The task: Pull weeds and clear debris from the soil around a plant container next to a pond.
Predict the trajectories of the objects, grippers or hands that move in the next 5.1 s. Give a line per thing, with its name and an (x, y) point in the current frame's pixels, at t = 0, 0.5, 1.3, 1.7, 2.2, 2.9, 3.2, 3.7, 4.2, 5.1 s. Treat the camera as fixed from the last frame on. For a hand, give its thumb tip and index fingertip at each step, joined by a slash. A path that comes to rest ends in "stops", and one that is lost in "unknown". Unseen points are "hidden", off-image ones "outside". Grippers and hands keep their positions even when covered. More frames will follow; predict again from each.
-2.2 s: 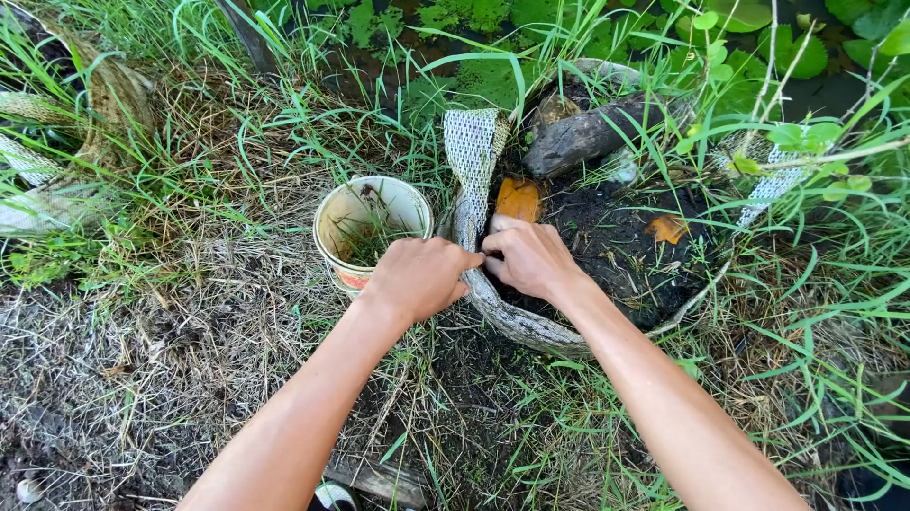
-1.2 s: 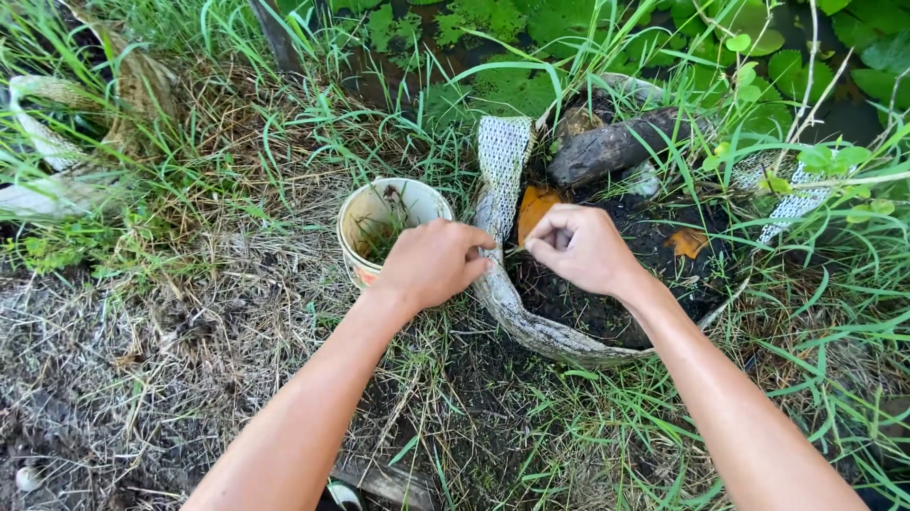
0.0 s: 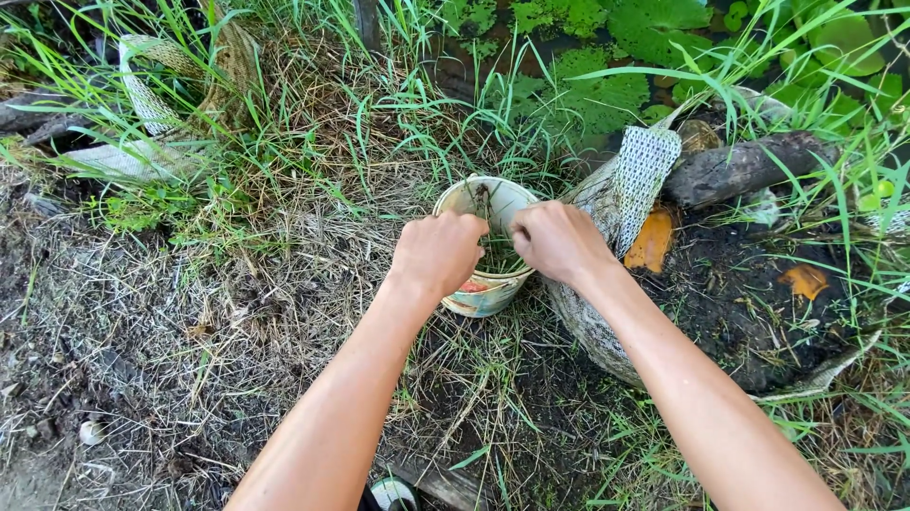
left hand: (480, 252)/(484, 232) (485, 250)/(479, 228) (658, 293)/(652, 282) (684, 317)/(679, 310) (725, 302)/(718, 290) (738, 356)/(741, 331) (736, 328)/(730, 323) (732, 338)/(737, 327) (713, 312)/(714, 307) (649, 317)/(659, 311)
right hand: (528, 235)/(527, 247) (518, 239)/(499, 218) (708, 309)/(705, 295) (728, 364)/(730, 339) (743, 337)/(740, 327) (776, 350)/(778, 340) (761, 359)/(769, 347) (763, 353)/(763, 348) (756, 340)/(747, 330) (706, 329)/(699, 325)

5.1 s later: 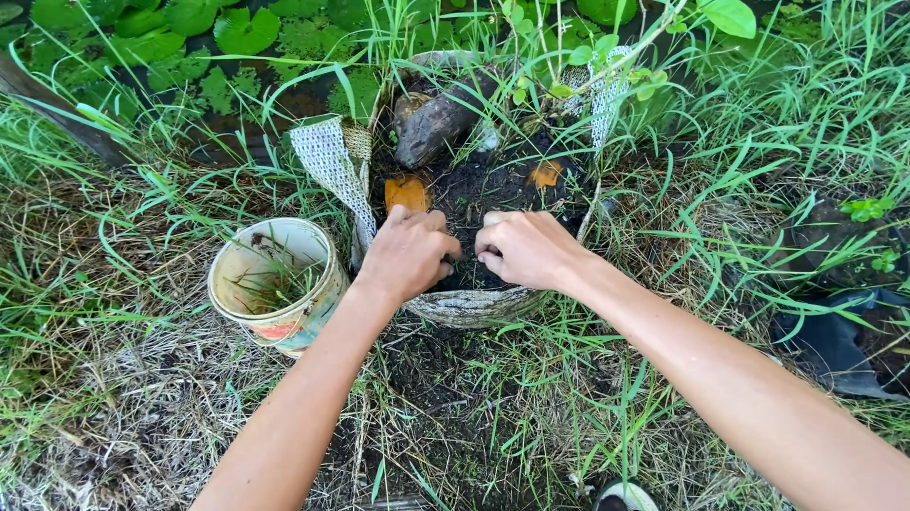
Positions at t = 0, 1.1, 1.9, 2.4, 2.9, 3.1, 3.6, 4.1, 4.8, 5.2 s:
left hand: (446, 272)/(452, 263) (454, 263)/(439, 257) (309, 261)/(304, 261) (269, 273)/(265, 265) (254, 267)/(251, 261) (265, 275)/(255, 278) (318, 263)/(307, 260) (431, 227)/(428, 227) (422, 217)/(423, 220) (422, 216)/(421, 221)
right hand: (490, 258)/(487, 257) (486, 248)/(486, 246) (342, 269)/(342, 260) (315, 261)/(307, 264) (313, 260)/(309, 257) (332, 253)/(302, 255) (346, 254)/(348, 249) (461, 216)/(459, 205) (471, 208)/(473, 205) (463, 209)/(464, 203)

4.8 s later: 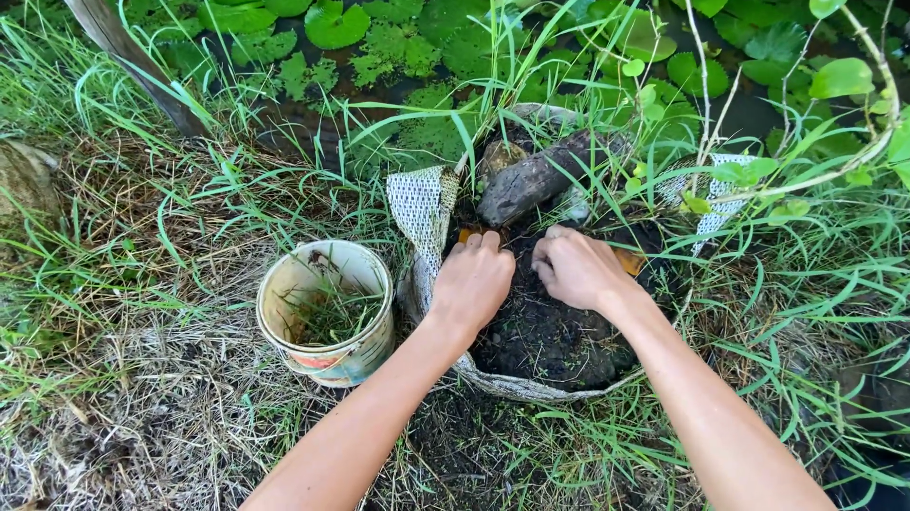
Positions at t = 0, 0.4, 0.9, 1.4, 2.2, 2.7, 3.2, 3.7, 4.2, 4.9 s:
left hand: (491, 269)/(490, 271) (491, 268)/(489, 271) (488, 271)/(487, 274) (492, 281)/(490, 273) (342, 319)/(340, 306) (324, 310)/(324, 298) (326, 314)/(326, 299) (369, 311)/(367, 303) (469, 328)/(462, 319) (489, 300)/(485, 306)
right hand: (544, 269)/(545, 264) (535, 268)/(536, 261) (545, 273)/(542, 270) (524, 277)/(524, 270) (369, 310)/(368, 302) (365, 305)/(368, 300) (371, 296)/(361, 287) (410, 309)/(406, 296) (528, 315)/(527, 305) (540, 303)/(541, 299)

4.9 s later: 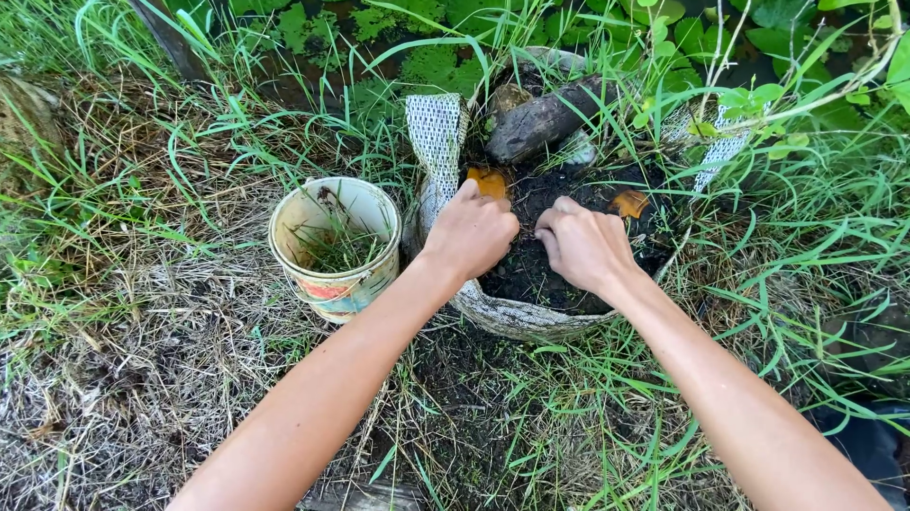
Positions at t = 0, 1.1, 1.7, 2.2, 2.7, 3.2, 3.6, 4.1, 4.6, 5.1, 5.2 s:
left hand: (496, 233)/(492, 239) (512, 238)/(505, 243) (498, 216)/(489, 222) (477, 206)/(467, 209) (477, 209)/(468, 211) (479, 208)/(471, 210) (496, 213)/(486, 218) (541, 268)/(540, 257) (527, 274)/(523, 266) (526, 285)/(537, 279) (527, 284)/(536, 279)
right hand: (545, 235)/(546, 232) (543, 238)/(546, 234) (524, 257)/(525, 247) (485, 273)/(485, 257) (498, 264)/(496, 254) (493, 259)/(492, 251) (542, 236)/(545, 231) (592, 282)/(585, 270) (580, 294)/(567, 282) stops

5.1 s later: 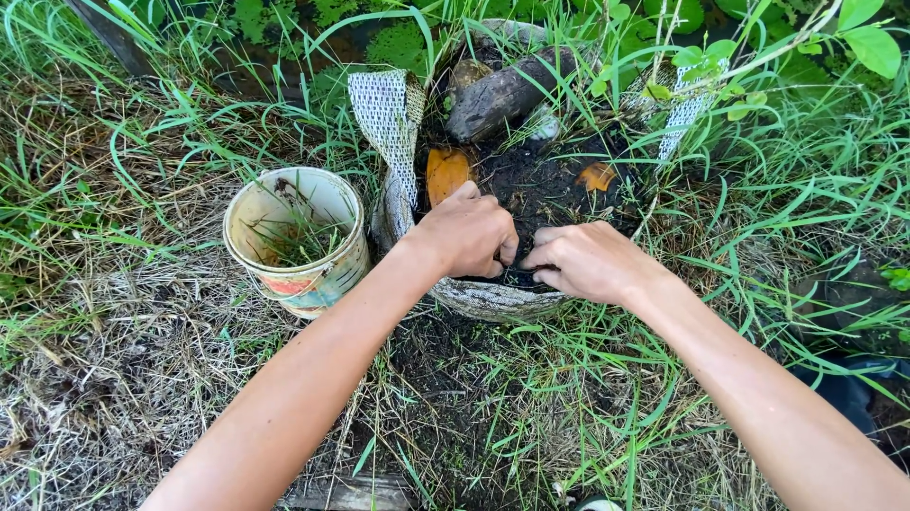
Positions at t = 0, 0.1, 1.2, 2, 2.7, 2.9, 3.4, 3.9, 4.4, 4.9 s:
thin weed stems with roots: hidden hidden hidden (501, 261) (475, 240) (443, 231) (322, 238) (315, 235) hidden hidden
left hand: (492, 273)/(502, 267) (493, 273)/(502, 266) (504, 254)/(493, 250) (465, 248)/(460, 238) (450, 237)/(444, 228) (416, 234)/(412, 221) (273, 230)/(273, 223) (264, 220)/(266, 212) (286, 221)/(273, 229) (290, 233)/(282, 228)
right hand: (542, 276)/(532, 269) (541, 277)/(534, 273) (539, 268)/(538, 263) (512, 262)/(508, 257) (485, 246)/(481, 235) (458, 234)/(451, 218) (326, 236)/(324, 218) (319, 225)/(331, 208) (329, 226)/(357, 221) (345, 261)/(344, 236)

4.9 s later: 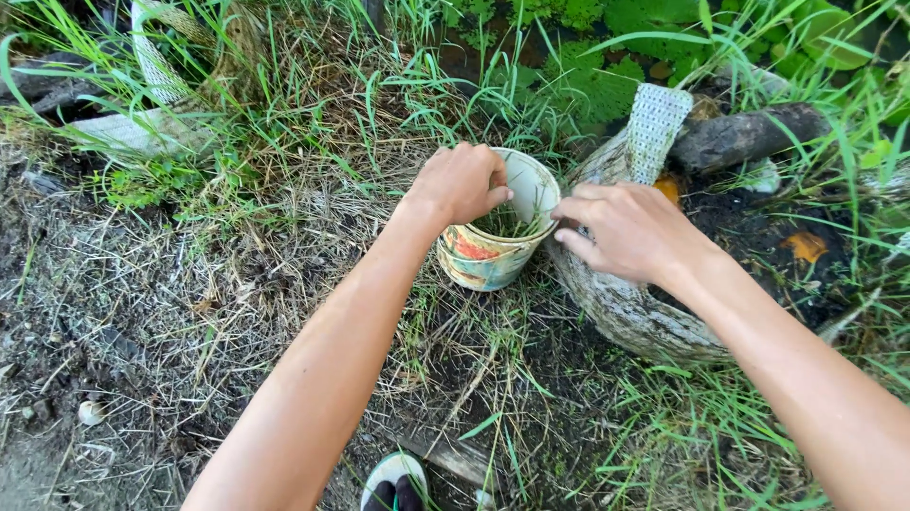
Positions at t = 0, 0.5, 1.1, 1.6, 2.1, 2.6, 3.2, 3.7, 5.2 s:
left hand: (507, 197)/(498, 191) (466, 238)/(460, 226) (366, 333)/(360, 332) (344, 330)/(335, 335) (334, 332)/(329, 342) (336, 332)/(332, 343) (346, 321)/(353, 303) (438, 271)/(430, 241) (378, 345)/(369, 346)
right hand: (560, 237)/(561, 216) (543, 285)/(542, 268) (475, 294)/(468, 283) (392, 298)/(400, 297) (386, 323)/(386, 322) (380, 317)/(385, 312) (388, 312)/(392, 309) (471, 234)/(470, 232) (424, 312)/(424, 300)

